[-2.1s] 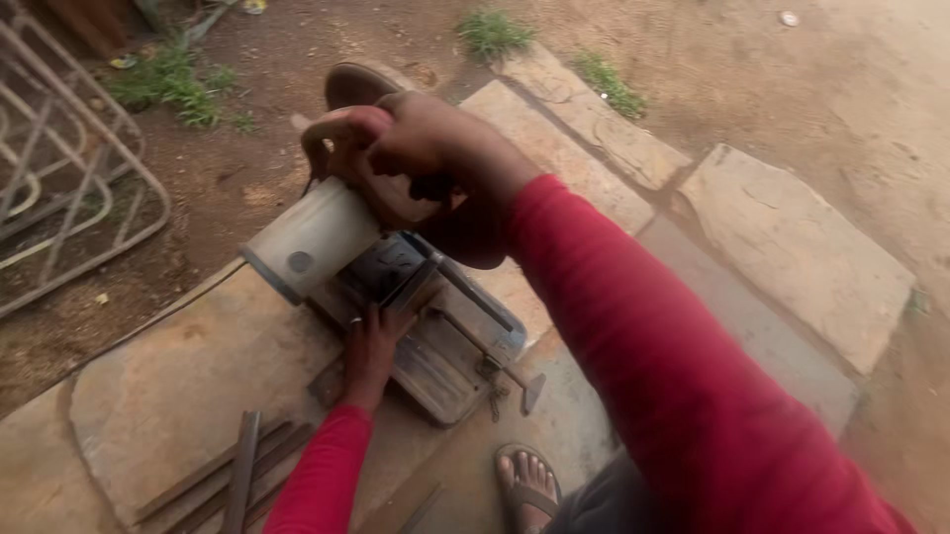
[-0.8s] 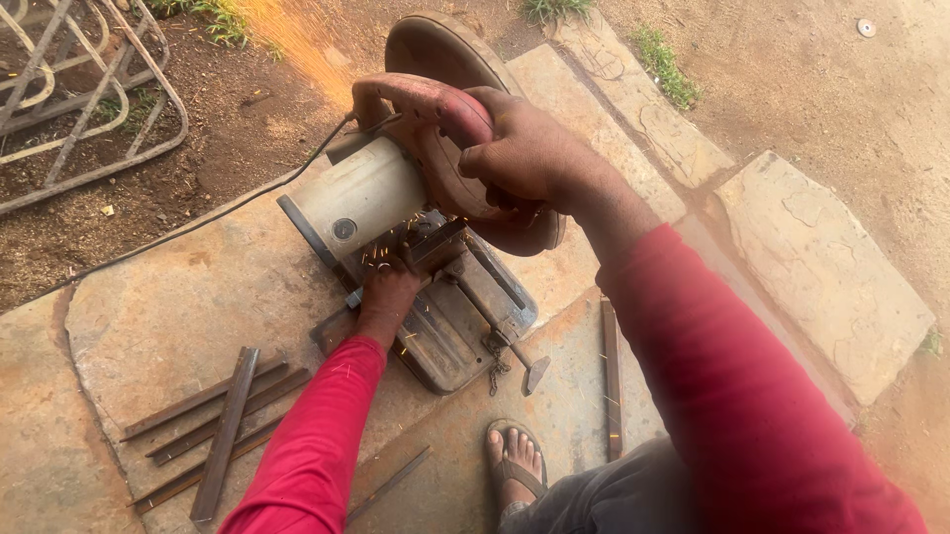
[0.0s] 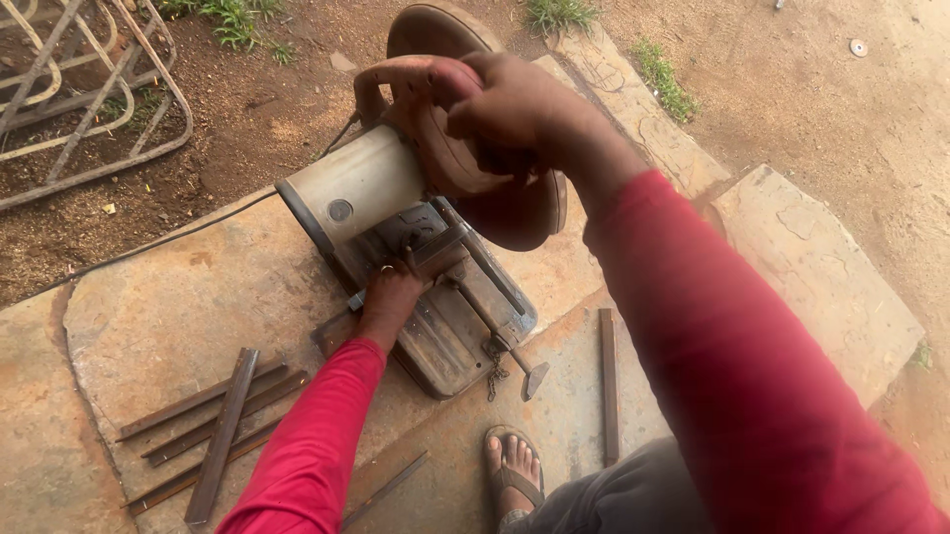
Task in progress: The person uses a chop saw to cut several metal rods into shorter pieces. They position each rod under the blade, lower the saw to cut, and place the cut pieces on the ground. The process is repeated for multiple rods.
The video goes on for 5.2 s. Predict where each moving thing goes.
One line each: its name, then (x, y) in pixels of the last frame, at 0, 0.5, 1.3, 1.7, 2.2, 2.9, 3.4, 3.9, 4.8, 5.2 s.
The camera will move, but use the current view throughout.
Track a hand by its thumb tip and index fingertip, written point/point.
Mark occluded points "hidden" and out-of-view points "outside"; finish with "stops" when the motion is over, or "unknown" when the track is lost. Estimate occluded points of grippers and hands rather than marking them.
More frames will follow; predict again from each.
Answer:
chop saw with red handle and grey motor: (433, 153) (404, 146) (401, 142) (401, 139) (405, 143) (428, 172) (426, 171) (426, 170) (414, 155) (416, 156)
short rusty angle-iron rod: (407, 267) (400, 305) (394, 298) (399, 292) (395, 266) (400, 266) (397, 265) (399, 263) (385, 254) (385, 255)
left hand: (405, 270)/(405, 240) (390, 332)/(389, 327) (390, 306)/(393, 298) (387, 299)/(393, 289) (398, 275)/(400, 274) (409, 266)/(408, 266) (415, 272)/(406, 263) (410, 267)/(405, 265) (406, 268)/(394, 252) (404, 264)/(395, 245)
right hand: (461, 128)/(446, 83) (424, 97)/(417, 74) (427, 87)/(450, 103) (416, 78)/(443, 97) (409, 76)/(436, 102) (452, 151)/(450, 137) (462, 160)/(465, 153) (450, 149)/(468, 167) (443, 142)/(434, 102) (448, 154)/(431, 78)

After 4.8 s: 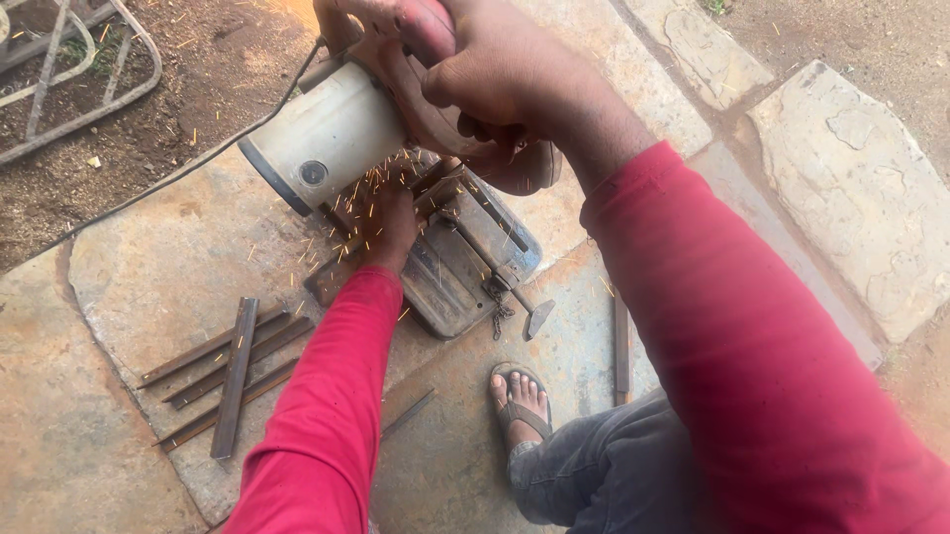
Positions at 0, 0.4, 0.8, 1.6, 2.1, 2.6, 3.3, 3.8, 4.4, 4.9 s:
chop saw with red handle and grey motor: (408, 104) (411, 105) (411, 100) (409, 87) (350, 1) (360, 7) (387, 51) (393, 60) (394, 64) (394, 68)
left hand: (420, 218)/(407, 202) (418, 215)/(408, 195) (421, 212)/(408, 187) (421, 210)/(412, 180) (408, 177)/(399, 150) (409, 185)/(400, 173) (420, 184)/(409, 177) (420, 185)/(410, 180) (411, 181)/(409, 168) (415, 175)/(408, 162)
right hand: (438, 86)/(427, 38) (444, 100)/(420, 10) (454, 107)/(432, 10) (453, 90)/outside outside outside (431, 6)/(452, 21) (457, 36)/(467, 46) (445, 48)/outside (449, 57)/outside

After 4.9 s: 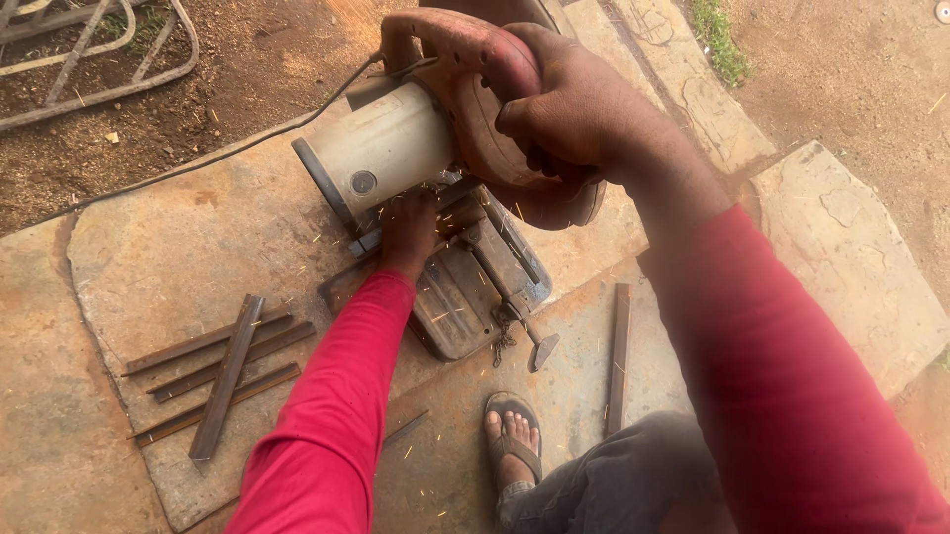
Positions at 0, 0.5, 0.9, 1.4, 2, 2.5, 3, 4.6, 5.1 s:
chop saw with red handle and grey motor: (457, 123) (430, 64) (418, 74) (423, 58) (436, 59) (447, 60) (450, 62) (429, 76) (465, 101)
short rusty angle-iron rod: (416, 215) (397, 216) (216, 279) stops
short rusty angle-iron rod: (227, 377) (227, 377) (227, 377) (192, 380) (353, 277) (405, 241) (420, 222) (440, 226) (426, 222)
left hand: (435, 206)/(431, 193) (421, 217)/(409, 209) (231, 280)/(230, 268) (230, 364)/(208, 346) (378, 270)/(383, 248) (395, 260)/(391, 232) (394, 230)/(389, 220) (413, 233)/(397, 220) (413, 237)/(409, 227)
right hand: (513, 122)/(495, 39) outside (476, 23)/outside outside unknown

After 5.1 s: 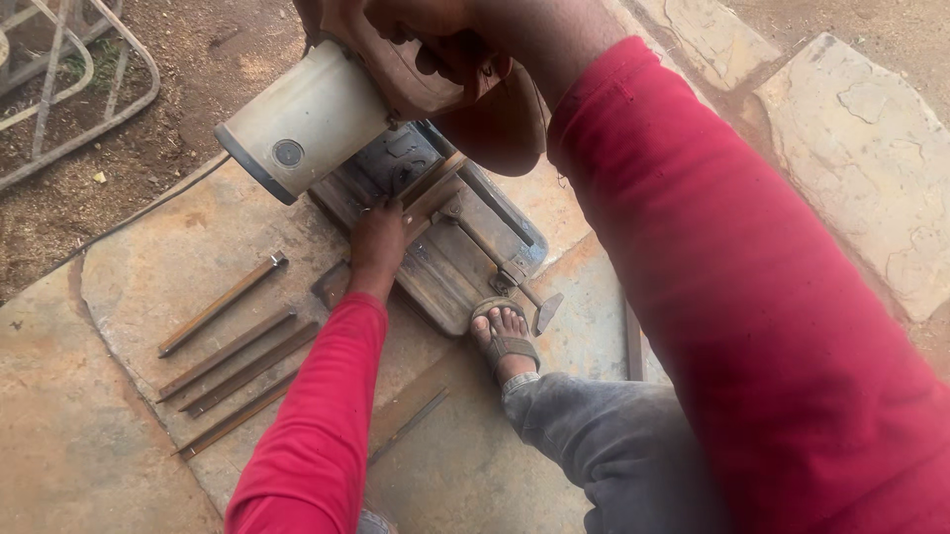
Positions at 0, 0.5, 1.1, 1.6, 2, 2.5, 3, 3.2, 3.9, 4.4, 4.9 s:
chop saw with red handle and grey motor: (390, 77) (384, 90) (382, 85) (381, 89) (381, 88) (385, 88) (385, 72) (384, 66) (391, 70) (364, 35) outside
short rusty angle-iron rod: (405, 205) (403, 206) (404, 205) (403, 206) (402, 204) (403, 206) (406, 201) (403, 203) (396, 200) (401, 198) (397, 186)
left hand: (401, 222)/(396, 214) (408, 213)/(403, 204) (405, 210)/(399, 198) (409, 214)/(399, 203) (410, 214)/(398, 202) (409, 208)/(400, 195) (415, 203)/(394, 161) (416, 204)/(390, 162) (413, 197)/(397, 168) (415, 204)/(392, 170) (390, 185)/(382, 186)
right hand: (366, 8)/(406, 26) (369, 34)/(397, 58) (410, 49)/(442, 69) (413, 58)/(447, 80) (412, 55)/(446, 81) (424, 66)/(416, 32) (414, 63)/outside (419, 57)/outside (438, 76)/outside outside outside

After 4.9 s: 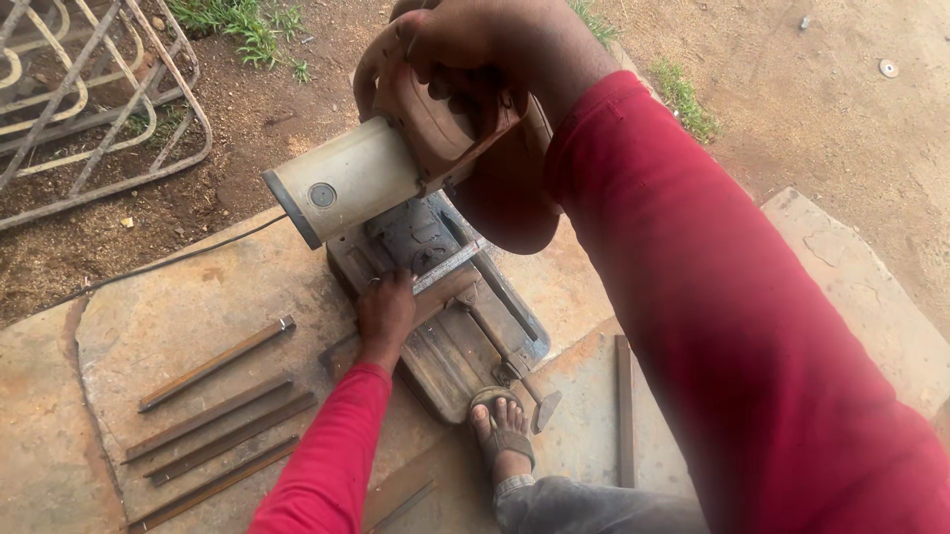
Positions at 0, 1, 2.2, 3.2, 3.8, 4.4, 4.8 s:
chop saw with red handle and grey motor: (419, 148) (442, 178) (448, 198) (427, 155) (424, 151) (428, 159) (430, 162)
short rusty angle-iron rod: (420, 283) (410, 287) (410, 297) (392, 295) (384, 340) (403, 320) (402, 318)
left hand: (414, 282)/(406, 281) (424, 283)/(415, 262) (429, 285)/(416, 270) (399, 309)/(387, 293) (410, 339)/(414, 348) (424, 304)/(426, 321) (395, 327)/(394, 323)
right hand: (417, 49)/(423, 66) (474, 142)/(453, 94) (492, 196)/(476, 120) (455, 113)/(438, 80) (442, 111)/(419, 65) (452, 110)/(433, 76) (466, 110)/(486, 126)

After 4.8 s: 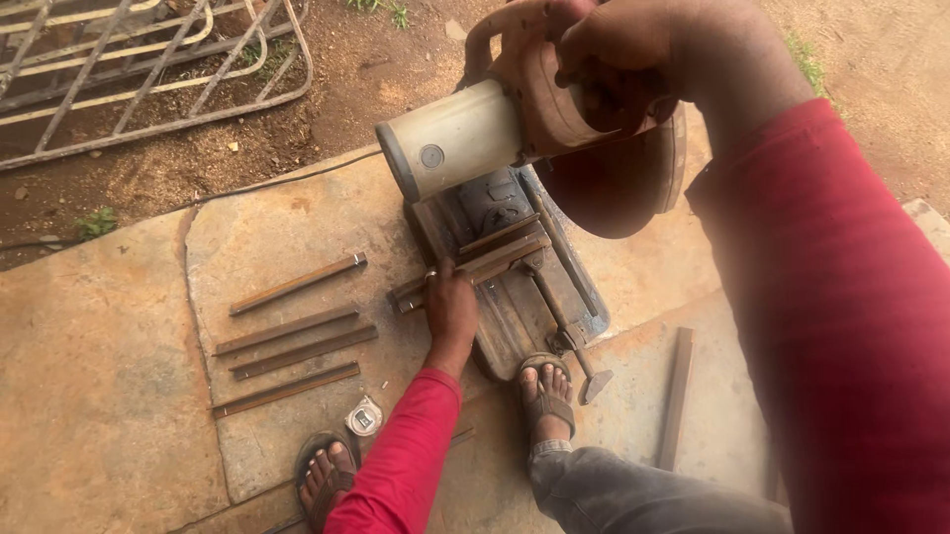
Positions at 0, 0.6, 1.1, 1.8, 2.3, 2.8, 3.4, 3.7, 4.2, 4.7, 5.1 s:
chop saw with red handle and grey motor: (531, 116) (531, 117) (528, 121) (516, 114) (544, 89) (559, 92) (570, 108) (568, 112) (545, 97) (555, 124) (555, 141)
short rusty angle-iron rod: (469, 271) (487, 250) (489, 245) (479, 230) (489, 216) (498, 207) (511, 204) (512, 205) (508, 217) stops
left hand: (461, 279)/(461, 275) (467, 248)/(469, 242) (477, 239)/(476, 240) (474, 225)/(473, 221) (485, 200)/(482, 199) (497, 183)/(494, 177) (507, 183)/(503, 184) (511, 190)/(508, 191) (504, 221)/(504, 207) (512, 222)/(513, 198) (511, 219)/(516, 205)
right hand: (578, 65)/(595, 85) (564, 59)/(599, 90) (568, 81)/(599, 116) (569, 93)/(569, 88) (589, 80)/(577, 10) (595, 95)/(594, 29) (604, 119)/(604, 58) (597, 113)/(601, 56) (569, 56)/(571, 54) (572, 103)/(567, 69) (575, 132)/(573, 90)

